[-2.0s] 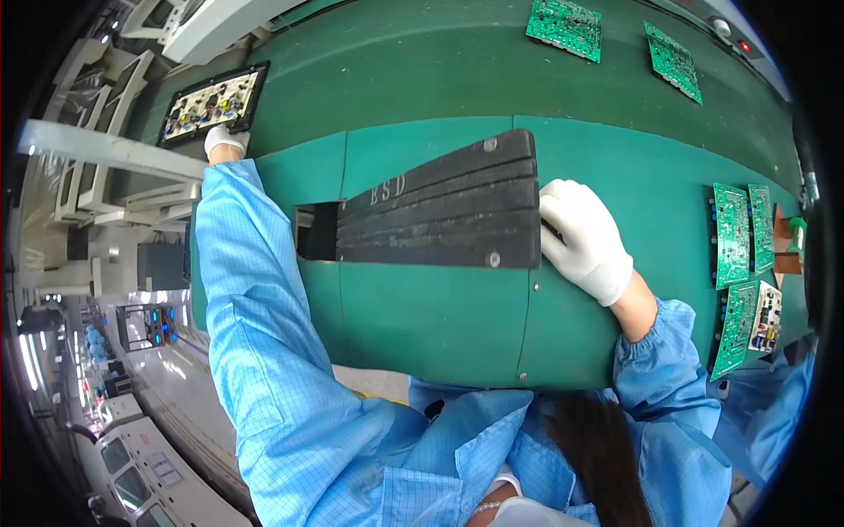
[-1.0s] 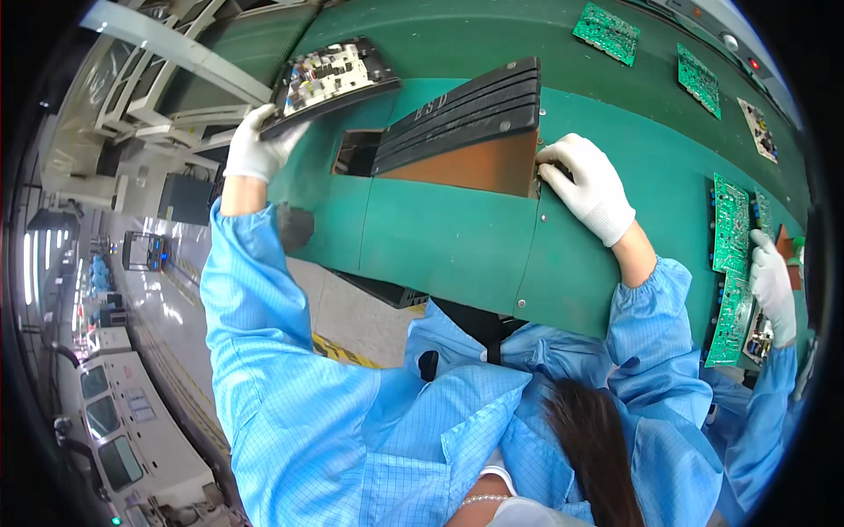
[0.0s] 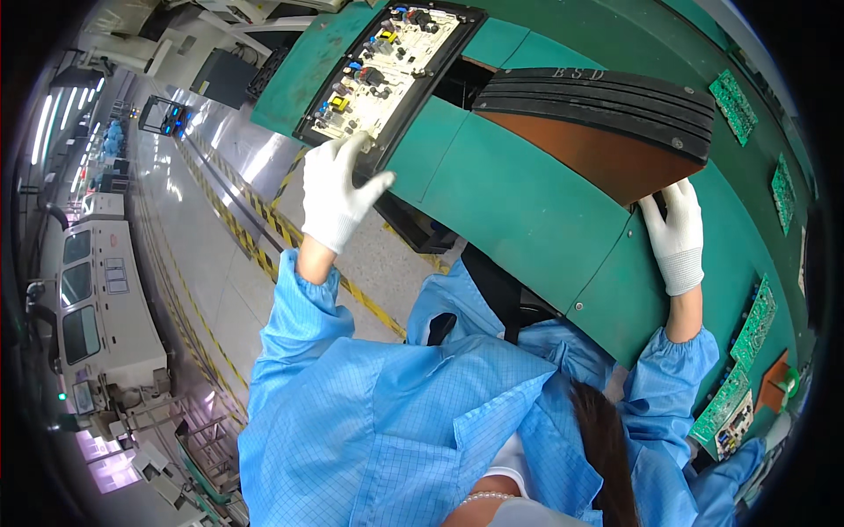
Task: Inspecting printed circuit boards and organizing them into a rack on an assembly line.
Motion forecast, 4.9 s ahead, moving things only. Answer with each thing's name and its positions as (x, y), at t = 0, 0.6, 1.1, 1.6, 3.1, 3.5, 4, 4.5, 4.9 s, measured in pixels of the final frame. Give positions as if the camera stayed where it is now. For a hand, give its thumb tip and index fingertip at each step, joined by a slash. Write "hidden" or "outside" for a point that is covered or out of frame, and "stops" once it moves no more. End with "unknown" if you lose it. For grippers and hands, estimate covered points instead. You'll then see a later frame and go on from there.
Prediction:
left hand: (388, 178)/(367, 137) (352, 177)/(323, 137) (302, 129)/(288, 121) (306, 102)/(305, 91) (420, 97)/(401, 71) (440, 57)/(417, 45) (465, 26)/(451, 5) (430, 8)/(423, 2) (435, 7)/(424, 2)

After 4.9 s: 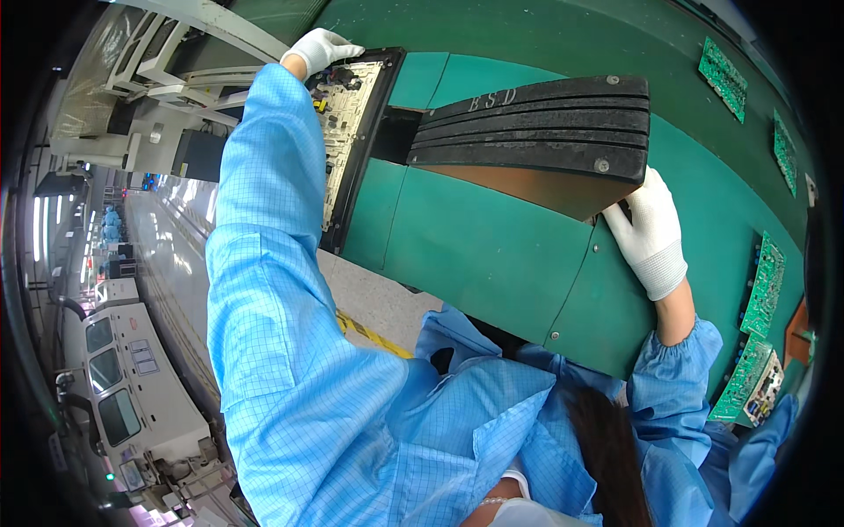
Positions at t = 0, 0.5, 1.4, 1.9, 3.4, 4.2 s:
green and cream circuit board: (348, 95) (348, 95) (348, 95) (345, 96) (556, 315) (570, 251)
green and cream circuit board: (336, 171) (336, 171) (336, 171) (317, 198) (415, 350) (447, 322)
left hand: (361, 53)/(351, 49) (320, 65)/(313, 60) (311, 132)/(302, 130) (323, 115)/(307, 112) (463, 291)/(495, 229) (428, 424)/(457, 275)
right hand: (605, 197)/(606, 181) (606, 196)/(610, 183) (603, 196)/(605, 179) (604, 196)/(604, 177) (675, 233)/(725, 176) (649, 190)/(613, 138)

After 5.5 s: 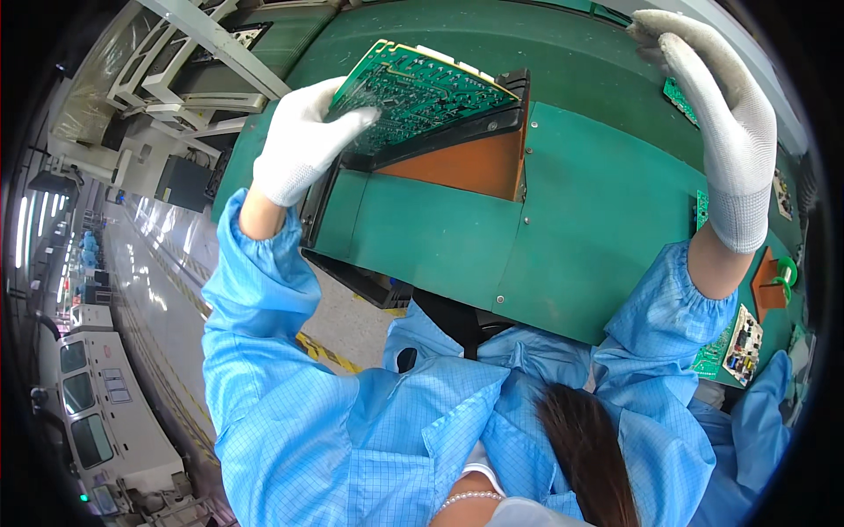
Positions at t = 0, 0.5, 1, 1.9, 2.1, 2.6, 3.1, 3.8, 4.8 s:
green and cream circuit board: (442, 90) (286, 96) (400, 96) (468, 64) (389, 118) (551, 215) (696, 180) (621, 65) (613, 74)
green and cream circuit board: (372, 116) (305, 188) (243, 93) (360, 108) (328, 143) (394, 203) (592, 229) (603, 211) (554, 33)
left hand: (368, 118)/(371, 96) (277, 175)/(269, 154) (249, 121)/(272, 90) (353, 207)/(362, 195) (351, 217)/(361, 205) (339, 230)/(350, 162) (572, 241)/(552, 197) (603, 191)/(600, 180) (607, 190)/(614, 200)
right hand: (652, 56)/(636, 28) (584, 49)/(576, 33) (379, 31)/(382, 27) (391, 52)/(401, 44) (418, 123)/(440, 99) (558, 196)/(543, 166) (693, 140)/(693, 135) (635, 49)/(650, 65) (585, 31)/(582, 43)

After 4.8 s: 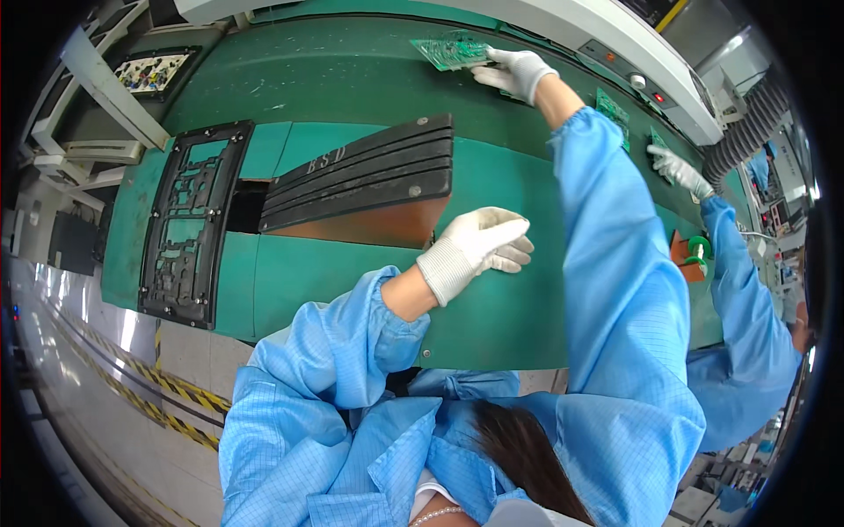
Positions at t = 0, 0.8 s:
right hand: (487, 50)/(480, 62) (477, 25)/(387, 74)

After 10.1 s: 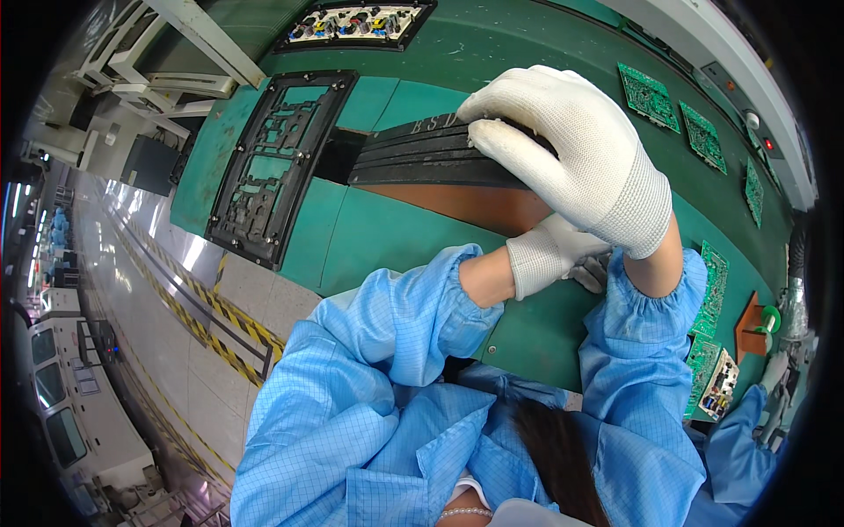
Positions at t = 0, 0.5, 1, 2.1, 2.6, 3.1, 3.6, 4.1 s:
black carrier tray with circuit boards: (353, 24) (353, 24) (353, 24) (367, 23) (307, 61) (258, 165) (261, 159) (265, 160)

